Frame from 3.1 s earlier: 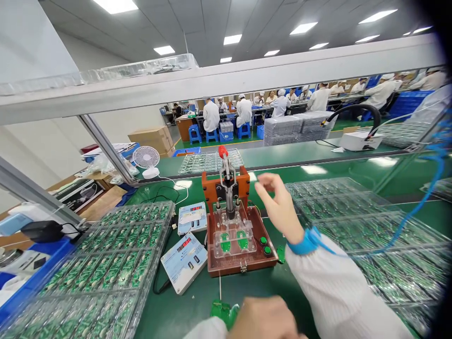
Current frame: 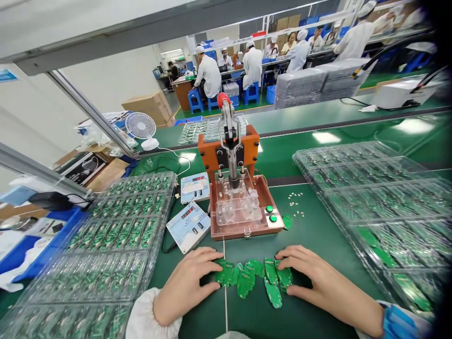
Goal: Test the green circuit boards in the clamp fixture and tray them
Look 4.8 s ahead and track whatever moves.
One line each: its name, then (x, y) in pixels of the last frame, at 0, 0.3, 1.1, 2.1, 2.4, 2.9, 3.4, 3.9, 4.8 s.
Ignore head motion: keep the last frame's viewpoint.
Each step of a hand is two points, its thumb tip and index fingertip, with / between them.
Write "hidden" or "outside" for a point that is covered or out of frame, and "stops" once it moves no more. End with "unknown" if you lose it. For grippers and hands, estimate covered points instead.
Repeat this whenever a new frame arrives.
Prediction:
red-handled clamp lever: (223, 100) (223, 100) (223, 100) (222, 100) (223, 106) (229, 169) (233, 170) stops
green circuit board: (222, 272) (221, 263) (229, 214) stops
green circuit board: (284, 273) (282, 264) (249, 214) (242, 216) (242, 216) (242, 216) hidden hidden hidden
left hand: (216, 282)/(223, 273) (219, 268)/(224, 260) (230, 219)/(230, 213) (272, 270)/(278, 249) (272, 269)/(276, 252) (272, 267)/(275, 253) (273, 266)/(273, 255) (235, 262)/(236, 252) (200, 231)/(200, 193)
right hand: (285, 288)/(279, 275) (283, 271)/(276, 259) (247, 218)/(243, 208) (217, 61)/(215, 91) (221, 89)/(190, 65) (240, 197)/(220, 192) (239, 202)/(227, 192) stops

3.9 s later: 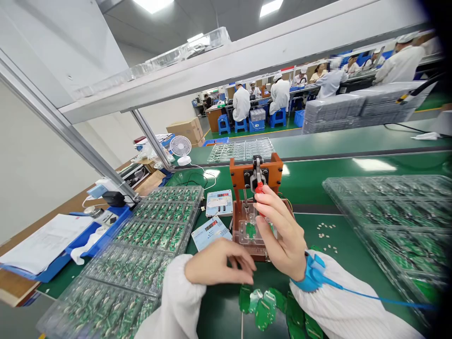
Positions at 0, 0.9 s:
left hand: (256, 279)/(256, 270) (221, 245)/(224, 209)

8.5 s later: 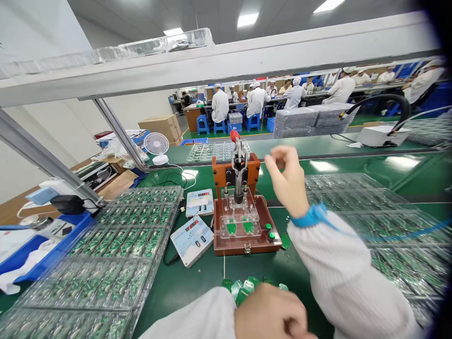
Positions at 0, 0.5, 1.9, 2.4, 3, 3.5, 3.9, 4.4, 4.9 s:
green circuit board: (227, 285) (227, 285) (227, 285) (227, 285) (226, 293) (232, 227) stops
green circuit board: (283, 288) (283, 288) (283, 288) (283, 288) (296, 303) (279, 234) (257, 227) (248, 225) (249, 224)
left hand: (302, 323)/(276, 316) (229, 226)/(232, 217) (239, 253)/(239, 245) (235, 268)/(239, 273) (224, 303)/(228, 295) (232, 232)/(232, 226) (232, 231)/(233, 227) (231, 231)/(233, 228) (244, 246)/(244, 249)
right hand: (264, 160)/(265, 158) (249, 221)/(246, 217) (332, 216)/(337, 214) (299, 281)/(297, 279) (295, 304)/(285, 301) (272, 235)/(266, 232) (257, 219)/(256, 218) (248, 219)/(245, 214) (271, 182)/(274, 180)

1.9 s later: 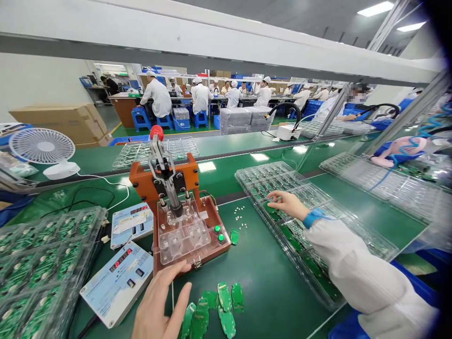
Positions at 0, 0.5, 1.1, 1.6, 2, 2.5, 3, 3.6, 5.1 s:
red-handled clamp lever: (157, 134) (157, 134) (157, 134) (157, 134) (157, 134) (157, 134) (157, 134) (129, 152) (166, 206)
green circuit board: (188, 320) (188, 320) (177, 331) (176, 247) (176, 247) (174, 247) (169, 252) stops
green circuit board: (237, 297) (237, 297) (247, 302) (224, 241) (201, 241) (192, 241) stops
left hand: (183, 282)/(184, 268) (181, 301)/(187, 304) outside/(177, 336) (175, 254)/(175, 246) (176, 252)/(177, 246) (175, 253)/(177, 247) (188, 270)/(189, 274) (219, 292)/(224, 276) (139, 254)/(142, 242)
right hand: (266, 204)/(269, 201) (247, 281)/(245, 278) (246, 303)/(238, 304) (219, 244)/(213, 241) (203, 230)/(203, 227) (194, 231)/(191, 225) (212, 186)/(215, 183) (137, 143)/(99, 113) (174, 244)/(152, 232)

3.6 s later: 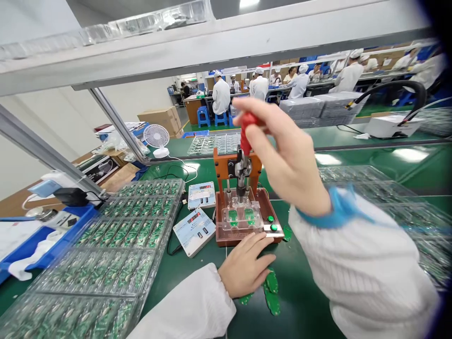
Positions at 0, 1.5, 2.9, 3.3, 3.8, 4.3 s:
red-handled clamp lever: (247, 129) (245, 178) (245, 177) (245, 177) (245, 177) (249, 177)
left hand: (268, 268)/(274, 259) (209, 214)/(211, 206) (197, 237)/(202, 202) (198, 238)/(202, 202) (197, 236)/(202, 202) (207, 210)/(209, 209)
right hand: (249, 124)/(230, 105) (243, 209)/(240, 191) (244, 210)/(244, 190) (244, 211)/(245, 190) (245, 208)/(243, 190) (249, 189)/(236, 191)

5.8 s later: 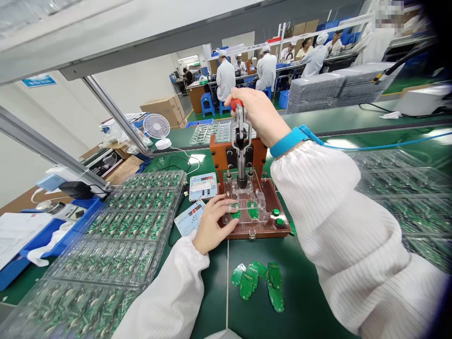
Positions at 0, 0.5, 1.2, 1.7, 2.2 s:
left hand: (237, 218)/(238, 214) (236, 219)/(238, 215) (203, 207)/(205, 204) (207, 209)/(203, 218) (224, 217)/(211, 231)

